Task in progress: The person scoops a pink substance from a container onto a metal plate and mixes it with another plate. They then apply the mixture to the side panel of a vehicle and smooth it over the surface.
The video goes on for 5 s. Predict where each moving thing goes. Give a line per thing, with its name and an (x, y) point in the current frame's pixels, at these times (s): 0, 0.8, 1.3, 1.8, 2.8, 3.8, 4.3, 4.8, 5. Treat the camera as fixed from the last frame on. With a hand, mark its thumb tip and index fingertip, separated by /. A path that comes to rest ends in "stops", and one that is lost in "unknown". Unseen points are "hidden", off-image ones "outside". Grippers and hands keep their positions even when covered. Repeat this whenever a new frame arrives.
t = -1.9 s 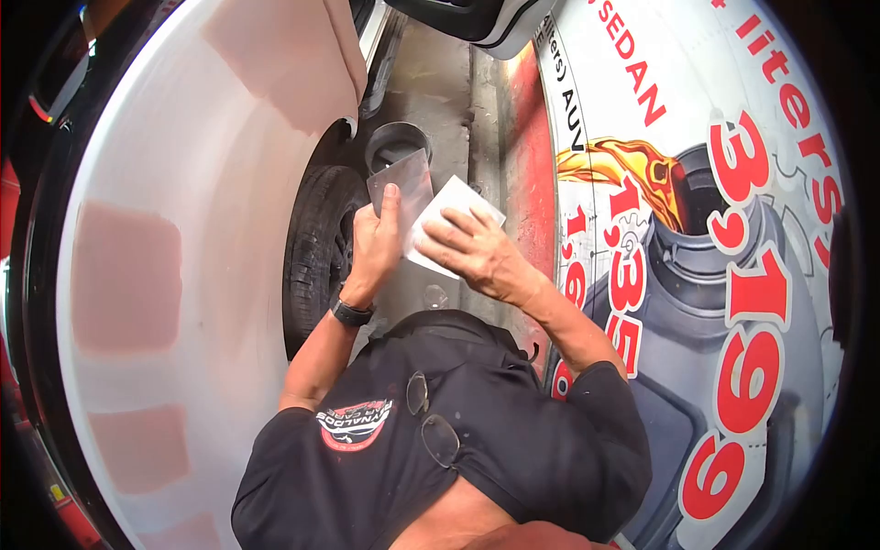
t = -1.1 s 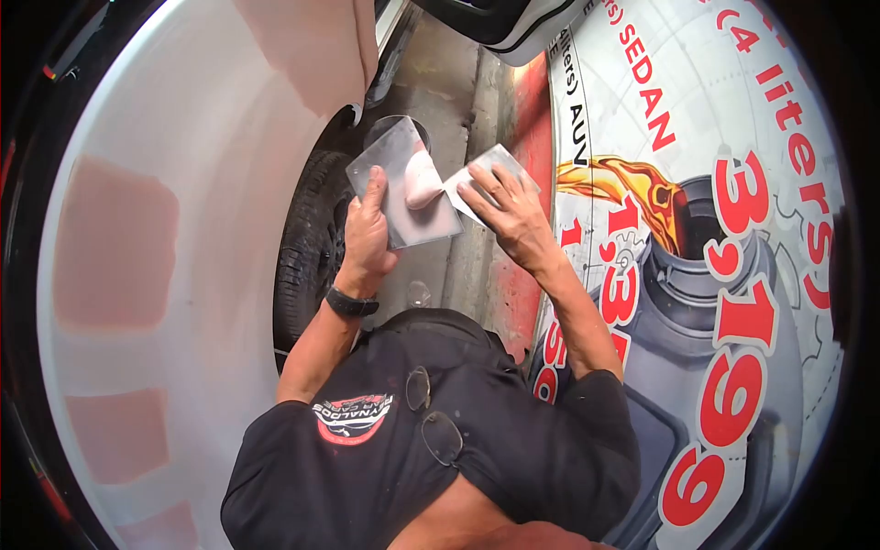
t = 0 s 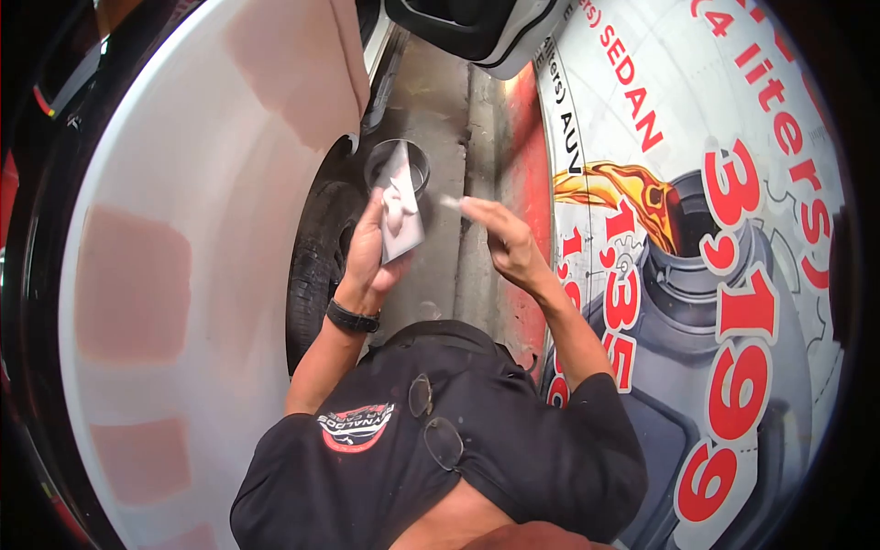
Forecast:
metal plate with pink putty: (399, 203) (398, 189) (390, 161) (377, 173) (347, 140) (352, 197) (348, 187) (339, 193) (336, 189)
flat metal spreader plate: (470, 208) (461, 238) (429, 160) (419, 130) (421, 126) (369, 17) outside outside (301, 30)
left hand: (373, 189)/(398, 195) (386, 178)/(400, 210) (364, 146)/(393, 139) (355, 154)/(382, 156) (318, 133)/(348, 121) (321, 182)/(338, 177) (319, 173)/(340, 170) (308, 181)/(328, 180) (304, 176)/(323, 175)
right hand: (495, 235)/(464, 208) (470, 265)/(440, 255) (458, 193)/(425, 161) (436, 150)/(409, 125) (443, 145)/(403, 134) (378, 23)/(365, 5) outside (324, 8)/outside (316, 49)/(296, 15)

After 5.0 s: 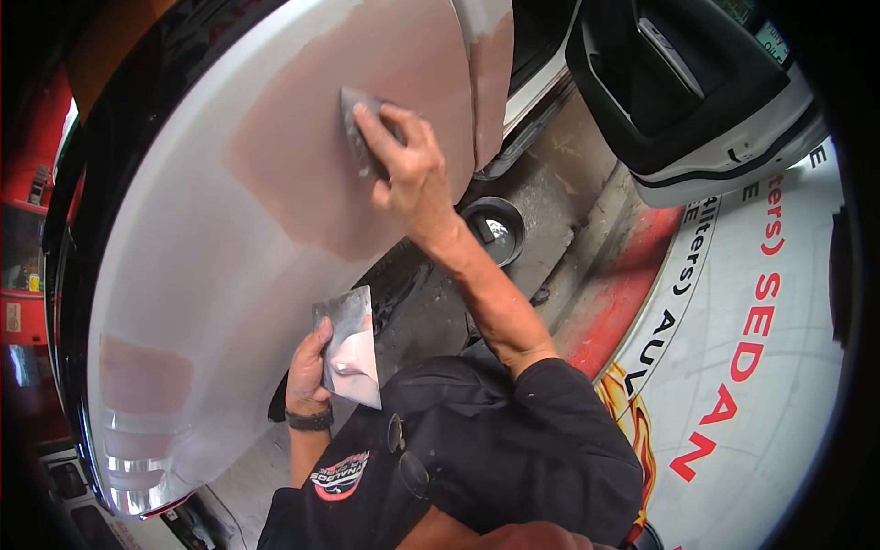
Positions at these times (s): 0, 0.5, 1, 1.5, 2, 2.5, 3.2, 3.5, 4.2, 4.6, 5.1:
metal plate with pink putty: (348, 346) (365, 296) (330, 310) (361, 346) (359, 346) (361, 345) (367, 343) (366, 344) (366, 343) (363, 346) (384, 315)
flat metal spreader plate: (369, 132) (440, 284) (441, 210) (456, 5) (444, 20) (392, 129) (459, 25) (445, 26) (381, 194) (381, 223) (449, 297)
left hand: (320, 321)/(348, 314) (327, 250)/(362, 252) (291, 274)/(326, 267) (330, 323)/(356, 312) (329, 322)/(353, 315) (330, 318)/(355, 312) (337, 317)/(367, 309) (336, 319)/(364, 311) (332, 318)/(356, 311) (328, 318)/(354, 309) (360, 267)/(390, 274)
right hand: (386, 167)/(362, 109) (458, 315)/(425, 312) (481, 223)/(433, 211) (470, 36)/outside (448, 50)/outside (397, 165)/(367, 110) (462, 65)/(460, 9) (457, 55)/outside (389, 219)/(349, 187) (391, 246)/(354, 224) (467, 328)/(432, 327)

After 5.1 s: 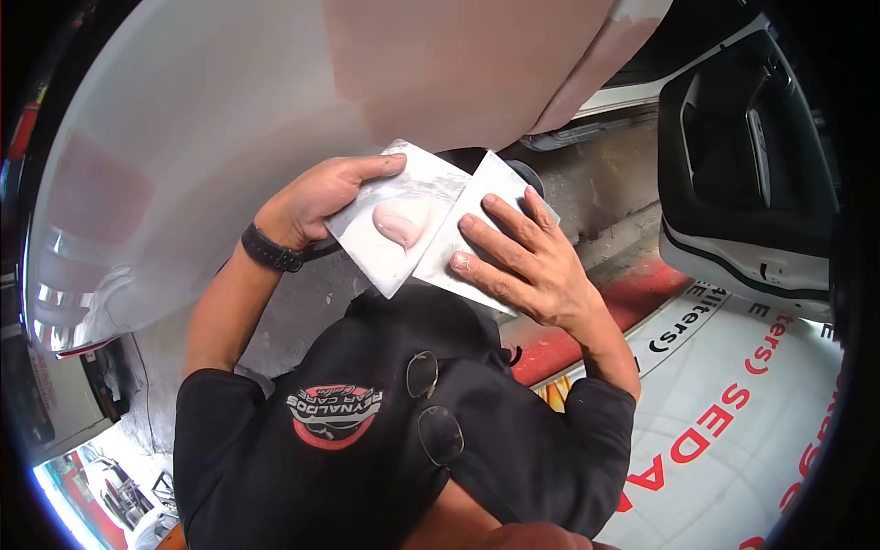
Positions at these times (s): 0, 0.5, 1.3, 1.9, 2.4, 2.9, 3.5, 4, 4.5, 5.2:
metal plate with pink putty: (397, 217) (353, 213) (351, 241) (362, 235) (361, 237) (357, 243) (362, 241) (364, 242) (424, 192) (424, 204)
flat metal spreader plate: (484, 231) (518, 118) (616, 16) (535, 58) (475, 108) (615, 26) (548, 49) (478, 104) (523, 178) (519, 217)
left hand: (399, 153)/(424, 178) (335, 161)/(362, 173) (336, 202)/(360, 206) (345, 194)/(370, 200) (344, 200)/(369, 203) (341, 205)/(368, 209) (343, 204)/(371, 210) (345, 204)/(370, 207) (381, 167)/(416, 160) (459, 142)/(466, 178)
right hand: (483, 274)/(454, 255) (547, 171)/(538, 118) (609, 27)/outside (515, 86)/(528, 33) (462, 131)/(452, 99) (596, 52)/(628, 17) (526, 76)/(544, 21) (466, 129)/(458, 87) (525, 215)/(537, 155) (517, 271)/(489, 246)

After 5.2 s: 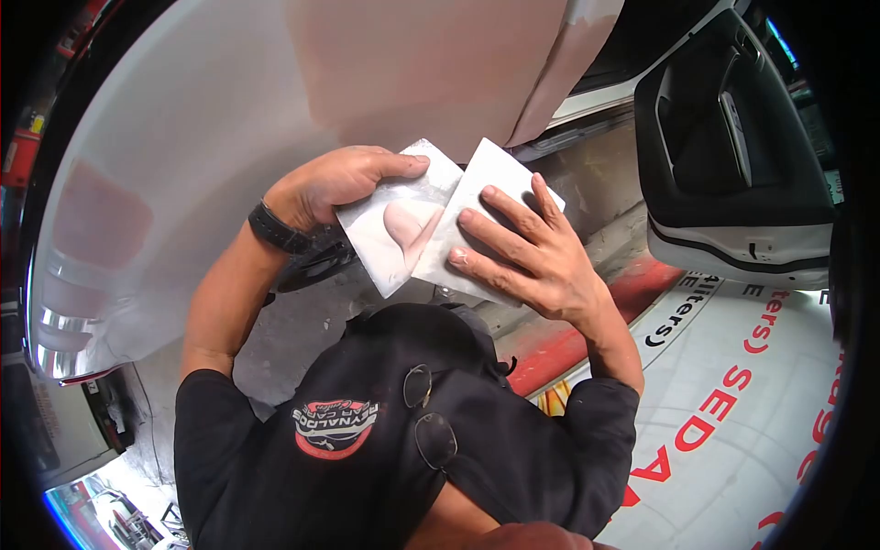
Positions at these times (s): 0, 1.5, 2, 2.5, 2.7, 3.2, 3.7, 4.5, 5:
metal plate with pink putty: (399, 217) (332, 264) (340, 253) (344, 257) (341, 258) (348, 255) (364, 243) (424, 208) (368, 250)
flat metal spreader plate: (485, 220) (542, 60) (490, 104) (555, 74) (555, 63) (522, 77) (473, 130) (503, 220) (550, 110)
left hand: (426, 157)/(437, 189) (313, 228)/(335, 229) (323, 217)/(346, 221) (328, 219)/(351, 225) (324, 225)/(345, 228) (331, 220)/(354, 224) (345, 206)/(371, 211) (434, 156)/(453, 180) (354, 208)/(381, 216)
right hand: (490, 271)/(458, 249) (531, 76)/(554, 43) (478, 130)/(481, 92) (539, 91)/(566, 60) (539, 79)/(569, 49) (507, 98)/(522, 54) (479, 159)/(467, 117) (506, 261)/(482, 242) (548, 129)/(559, 98)

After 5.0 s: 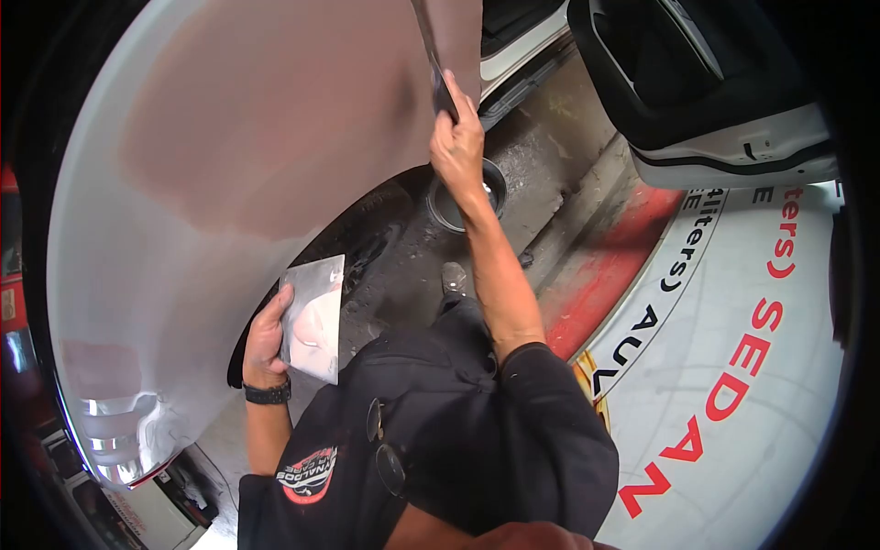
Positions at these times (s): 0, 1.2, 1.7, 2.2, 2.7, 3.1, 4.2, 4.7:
metal plate with pink putty: (312, 319) (310, 317) (307, 321) (314, 316) (316, 314) (314, 318) (323, 317) (345, 297)
flat metal spreader plate: (443, 94) (433, 73) (397, 114) (426, 79) (422, 119) (398, 123) (442, 99) (447, 164)
left hand: (284, 287)/(313, 281) (284, 293)/(310, 284) (280, 299)/(306, 290) (287, 293)/(314, 286) (290, 290)/(315, 284) (290, 294)/(316, 288) (296, 296)/(321, 287) (314, 275)/(343, 265)
right hand: (449, 115)/(447, 75) (427, 92)/(435, 52) (396, 144)/(386, 100) (421, 97)/(428, 56) (424, 140)/(421, 102) (394, 142)/(390, 104) (431, 114)/(438, 80) (451, 174)/(446, 144)

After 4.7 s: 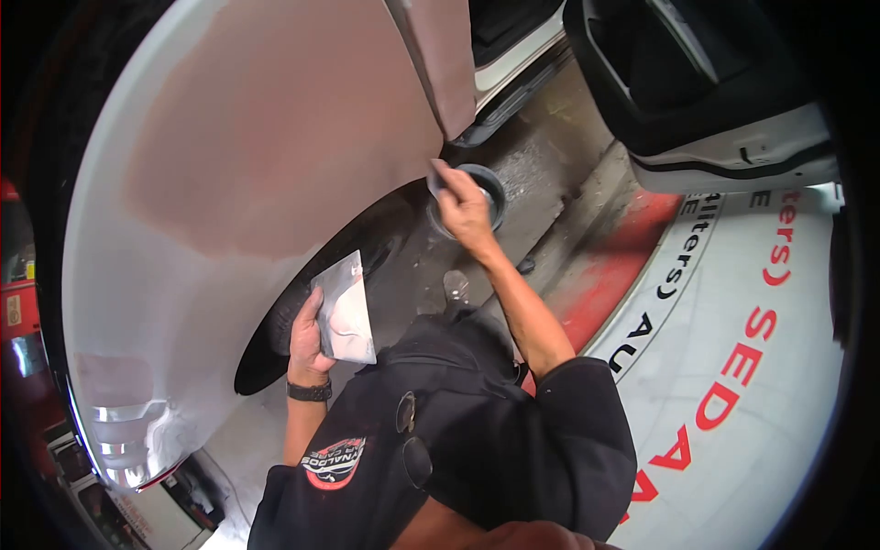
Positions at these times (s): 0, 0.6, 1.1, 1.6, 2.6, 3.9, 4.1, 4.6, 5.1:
metal plate with pink putty: (344, 311) (356, 308) (372, 295) (388, 257) (348, 306) (485, 202) (493, 217) (496, 219) (482, 206)
flat metal spreader plate: (439, 181) (536, 267) (507, 191) (447, 141) (371, 226) (458, 144) (475, 169) (488, 182) (482, 171)
left hand: (314, 290)/(341, 280) (333, 289)/(361, 284) (347, 280)/(366, 268) (353, 262)/(364, 234) (323, 352)/(316, 307) (458, 201)/(458, 189) (470, 215)/(470, 204) (479, 219)/(484, 211) (469, 202)/(471, 198)
right hand: (443, 191)/(437, 163) (546, 259)/(547, 255) (507, 187)/(497, 183) (468, 146)/(433, 147) (410, 224)/(363, 236) outside outside (458, 6)/outside (470, 15)/outside

